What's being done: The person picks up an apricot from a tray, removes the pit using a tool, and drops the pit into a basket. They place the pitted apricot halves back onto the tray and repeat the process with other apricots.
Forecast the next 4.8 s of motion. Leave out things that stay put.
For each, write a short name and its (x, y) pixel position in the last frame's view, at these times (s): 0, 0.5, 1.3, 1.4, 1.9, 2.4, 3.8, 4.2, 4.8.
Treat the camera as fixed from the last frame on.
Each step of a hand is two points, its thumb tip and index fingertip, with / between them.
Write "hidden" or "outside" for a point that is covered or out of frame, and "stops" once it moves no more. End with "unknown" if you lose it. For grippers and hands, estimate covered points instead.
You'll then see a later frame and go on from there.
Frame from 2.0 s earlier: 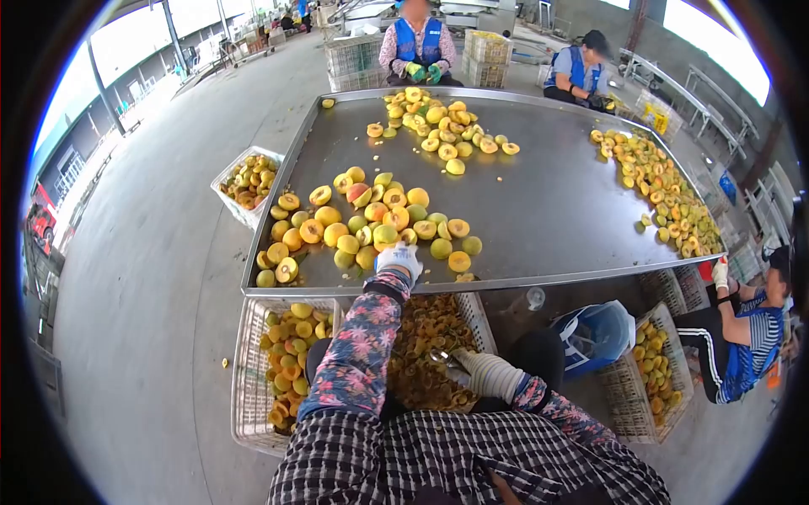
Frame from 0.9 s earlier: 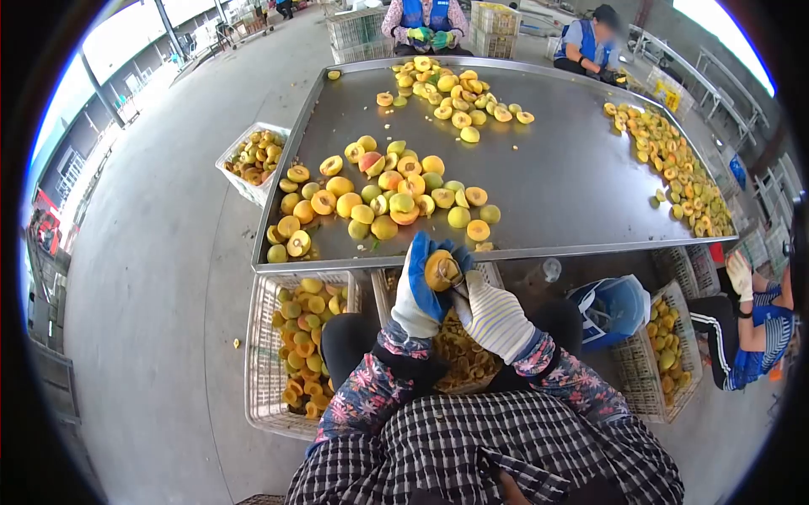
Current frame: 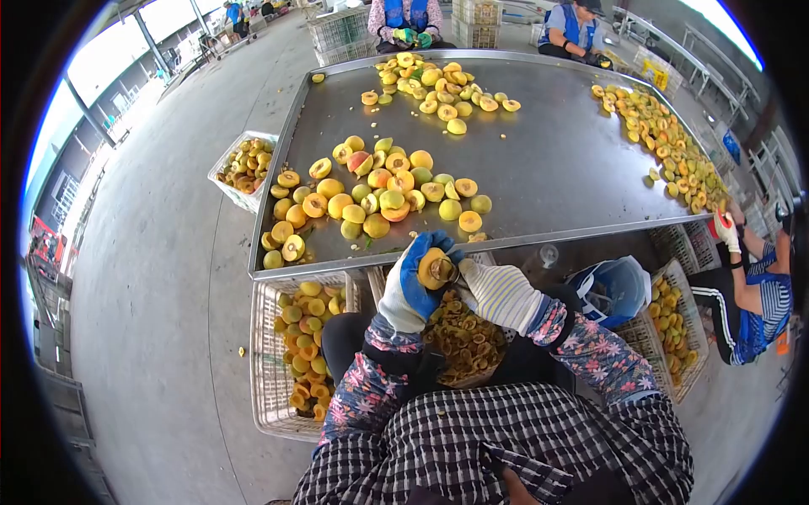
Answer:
metal pitting tool: (453, 278) (448, 275) (445, 284) (444, 283) (443, 287) (444, 283) (451, 293) (452, 292) (453, 305)
yellow apricot half: (435, 269) (433, 268) (430, 270) (431, 267) (433, 272) (428, 270) (445, 272) (446, 274) (447, 284)
left hand: (443, 262)/(442, 243) (404, 240)/(425, 242) (434, 257)/(426, 232) (433, 257)/(424, 235) (439, 263)/(435, 240) (419, 247)/(430, 237) (444, 245)/(455, 249) (450, 254)/(457, 251) (445, 249)/(454, 262)
right hand: (461, 293)/(461, 268) (456, 290)/(459, 267) (453, 304)/(461, 285) (447, 301)/(456, 283) (447, 307)/(451, 284) (455, 301)/(459, 281) (449, 311)/(451, 300) (452, 313)/(453, 303) (458, 322)/(463, 306)

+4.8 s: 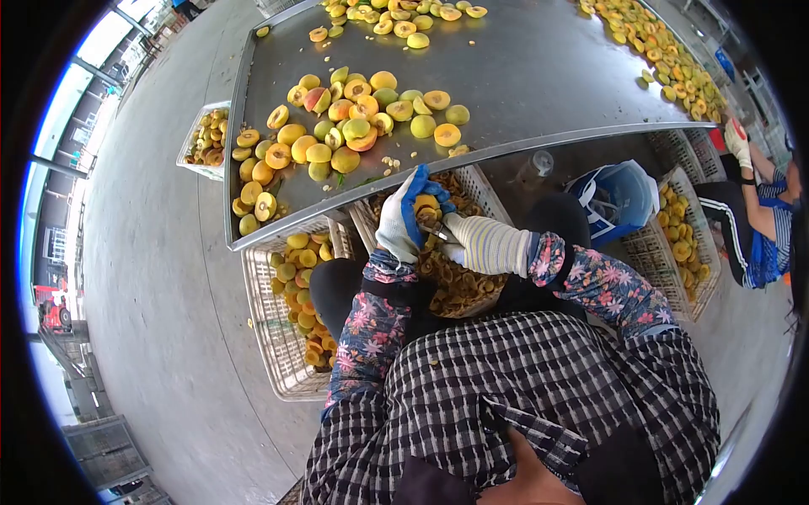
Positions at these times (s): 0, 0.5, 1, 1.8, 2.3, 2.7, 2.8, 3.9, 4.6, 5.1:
metal pitting tool: (440, 231) (444, 228) (480, 254) (478, 249) (426, 194) (421, 202) (422, 209) (431, 223) (442, 225) (460, 237)
yellow apricot half: (427, 210) (420, 201) (306, 231) hidden hidden hidden hidden hidden hidden hidden
yellow-green apricot half: (345, 160) (345, 160) (345, 160) (336, 147) (402, 184) (403, 189) (407, 196) (420, 205) hidden hidden
left hand: (417, 170)/(431, 183) (394, 163)/(410, 179) (297, 210)/(301, 199) (356, 147)/(340, 142) (411, 183)/(397, 150) (413, 187)/(398, 161) (420, 194)/(403, 165) (417, 178)/(435, 187) (367, 177)/(374, 180) (348, 125)/(337, 120)
right hand: (449, 250)/(451, 231) (454, 243)/(459, 226) (483, 261)/(489, 241) (478, 255)/(488, 235) (431, 217)/(440, 192) (430, 227)/(433, 203) (431, 232)/(433, 209) (428, 242)/(427, 233) (452, 243)/(457, 262) (472, 261)/(462, 230)

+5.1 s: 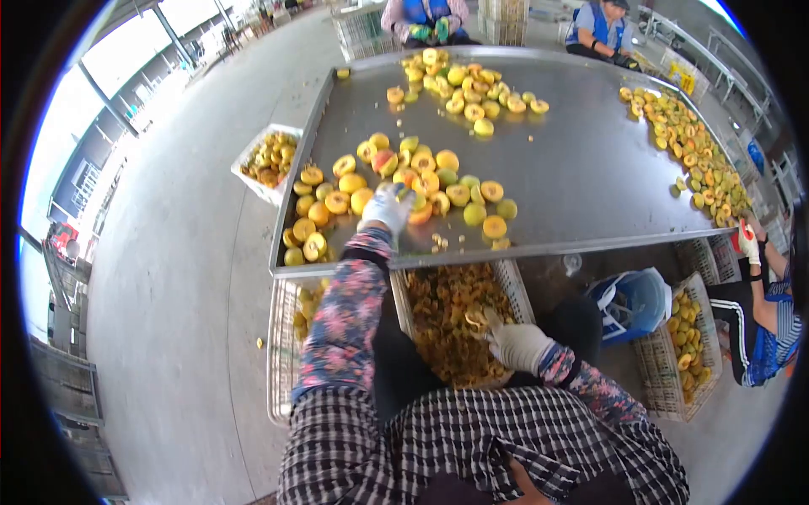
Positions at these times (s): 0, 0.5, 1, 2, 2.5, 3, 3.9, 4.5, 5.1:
metal pitting tool: (488, 322) (496, 303) (464, 269) (459, 293) (467, 301) (472, 304) (494, 340) (502, 314) (463, 266)
yellow-green apricot half: (412, 199) (405, 198) (447, 254) (446, 277) (461, 285) (471, 289) hidden hidden hidden
large orange apricot half: (420, 213) (420, 213) (420, 213) (420, 213) (420, 213) (420, 213) (420, 213) (442, 221) (449, 255)
left hand: (412, 198)/(402, 189) (397, 189)/(404, 184) (463, 260)/(452, 230) (417, 250)/(452, 252) (438, 251)/(471, 264) (453, 251)/(476, 264) (362, 253)/(355, 244) (446, 211)/(438, 206) (454, 254)/(437, 223)
right hand: (494, 345)/(491, 315) (498, 321)/(496, 288) (465, 288)/(477, 267) (458, 314)/(460, 300) (468, 314)/(464, 325) (471, 324)/(475, 314) (500, 351)/(509, 339) (508, 328)/(512, 313) (466, 287)/(476, 269)

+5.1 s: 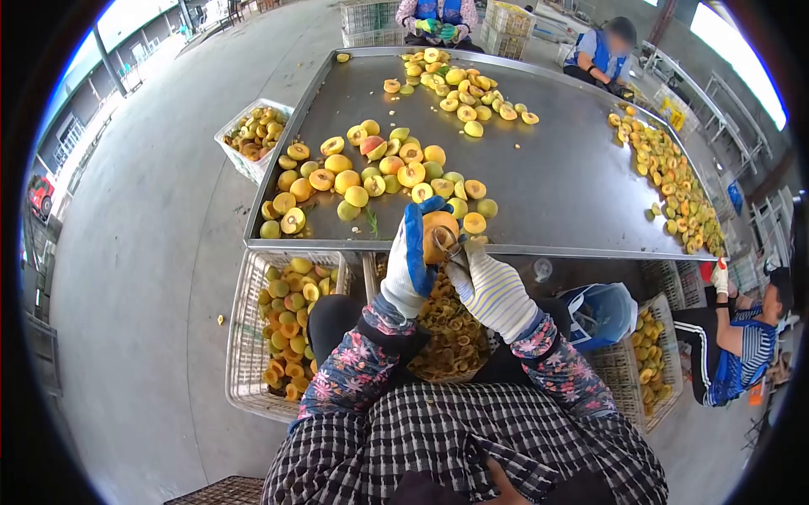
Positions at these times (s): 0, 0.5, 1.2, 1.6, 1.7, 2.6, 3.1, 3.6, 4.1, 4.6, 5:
metal pitting tool: (451, 249) (448, 269) (450, 272) (460, 293) (473, 322) (469, 298) (447, 250) (438, 258) (439, 259) (438, 262) (430, 275)
large orange apricot half: (439, 236) (435, 255) (447, 257) (439, 257) hidden hidden hidden hidden hidden hidden hidden
yellow apricot half: (356, 196) (356, 196) (356, 196) (356, 196) (356, 196) (373, 181) (438, 238) (430, 243) (431, 242) (426, 246) (424, 263)
left hand: (443, 236)/(430, 204) (411, 220)/(440, 220) (430, 225)/(455, 235) (439, 232)/(446, 241) (423, 239)/(422, 246) (364, 171)/(372, 169) (431, 231)/(442, 209) (428, 238)/(427, 219) (431, 240)/(427, 219) (398, 230)/(426, 218) (420, 226)/(442, 247)
right hand: (453, 269)/(464, 253) (451, 290)/(449, 270) (459, 277)/(450, 304) (468, 312)/(466, 323) (471, 333)/(477, 326) (475, 315)/(477, 301) (446, 272)/(460, 251) (437, 284)/(446, 266) (441, 283)/(449, 264) (440, 283)/(429, 282) (435, 296)/(434, 293)

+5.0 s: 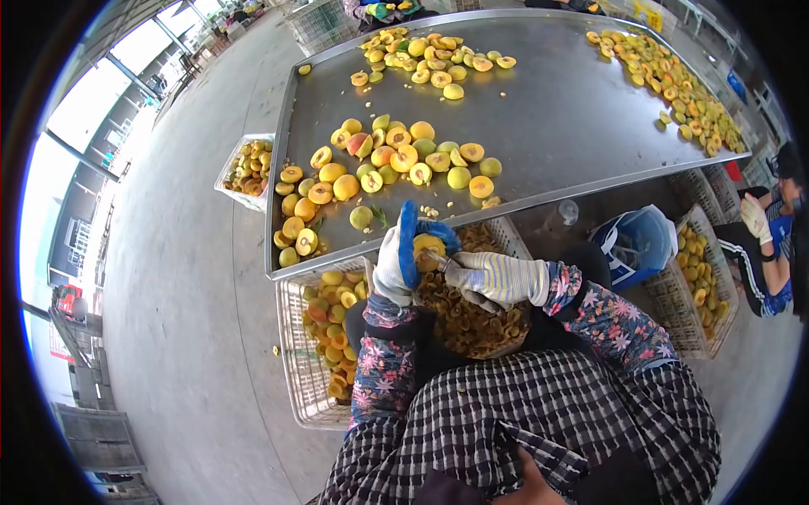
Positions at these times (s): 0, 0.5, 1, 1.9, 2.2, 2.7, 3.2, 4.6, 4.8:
metal pitting tool: (439, 260) (445, 260) (478, 282) (480, 239) (450, 226) (455, 232) (442, 234) (450, 254) (451, 254)
yellow apricot half: (429, 250) (436, 245) (405, 249) hidden hidden hidden hidden hidden hidden
greenish apricot half: (362, 217) (362, 217) (362, 217) (383, 187) (429, 218) (434, 236) (431, 235) (425, 248) (421, 242)
left hand: (410, 215)/(442, 228) (423, 219)/(446, 219) (386, 215)/(400, 220) (370, 182)/(383, 167) (400, 205)/(421, 182) (439, 226)/(446, 207) (415, 215)/(433, 204) (425, 234)/(428, 224) (387, 229)/(420, 219)
right hand: (449, 281)/(449, 276) (448, 274)/(454, 289) (485, 299)/(487, 294) (492, 264)/(492, 241) (463, 252)/(467, 223) (464, 252)/(468, 225) (446, 252)/(452, 236) (450, 270)/(433, 247) (451, 265)/(447, 249)

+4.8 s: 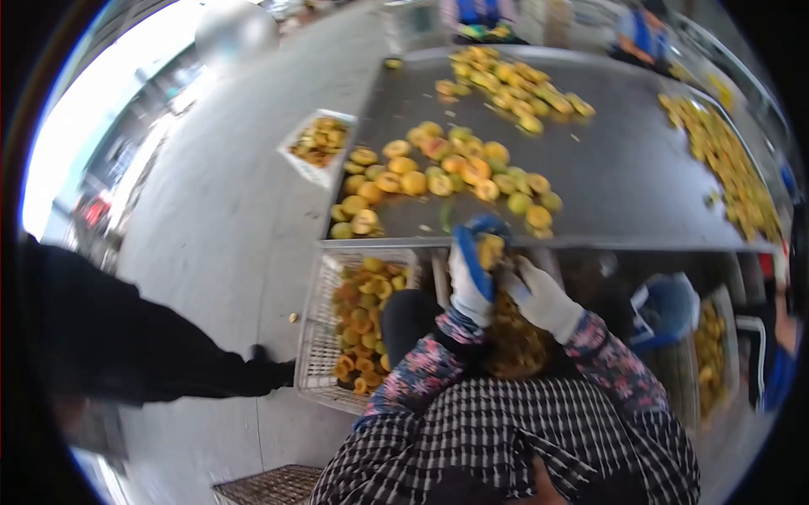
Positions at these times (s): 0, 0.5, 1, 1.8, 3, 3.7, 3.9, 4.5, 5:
metal pitting tool: (508, 269) (503, 282) (502, 277) (509, 281) (526, 284) (537, 324) (526, 313) (527, 287) (524, 259)
greenish apricot half: (489, 250) (496, 270) (500, 262) (506, 267) (522, 269) hidden hidden hidden hidden
yellow apricot half: (365, 222) (365, 222) (365, 222) (365, 222) (365, 222) (365, 222) (365, 221) (436, 194) (513, 244)
left hand: (463, 230)/(493, 230) (483, 232)/(505, 246) (481, 223)/(507, 242) (505, 245)/(512, 242) (524, 233)/(532, 257) (384, 248)/(373, 247) (359, 217)/(349, 221) (432, 183)/(436, 170) (523, 253)/(507, 214)
right hand: (507, 278)/(504, 264) (505, 298)/(507, 290) (499, 292)/(498, 280) (508, 291)/(501, 296) (532, 291)/(522, 315) (539, 332)/(535, 309) (533, 326)/(526, 306) (532, 305)/(532, 273) (530, 275)/(537, 259)

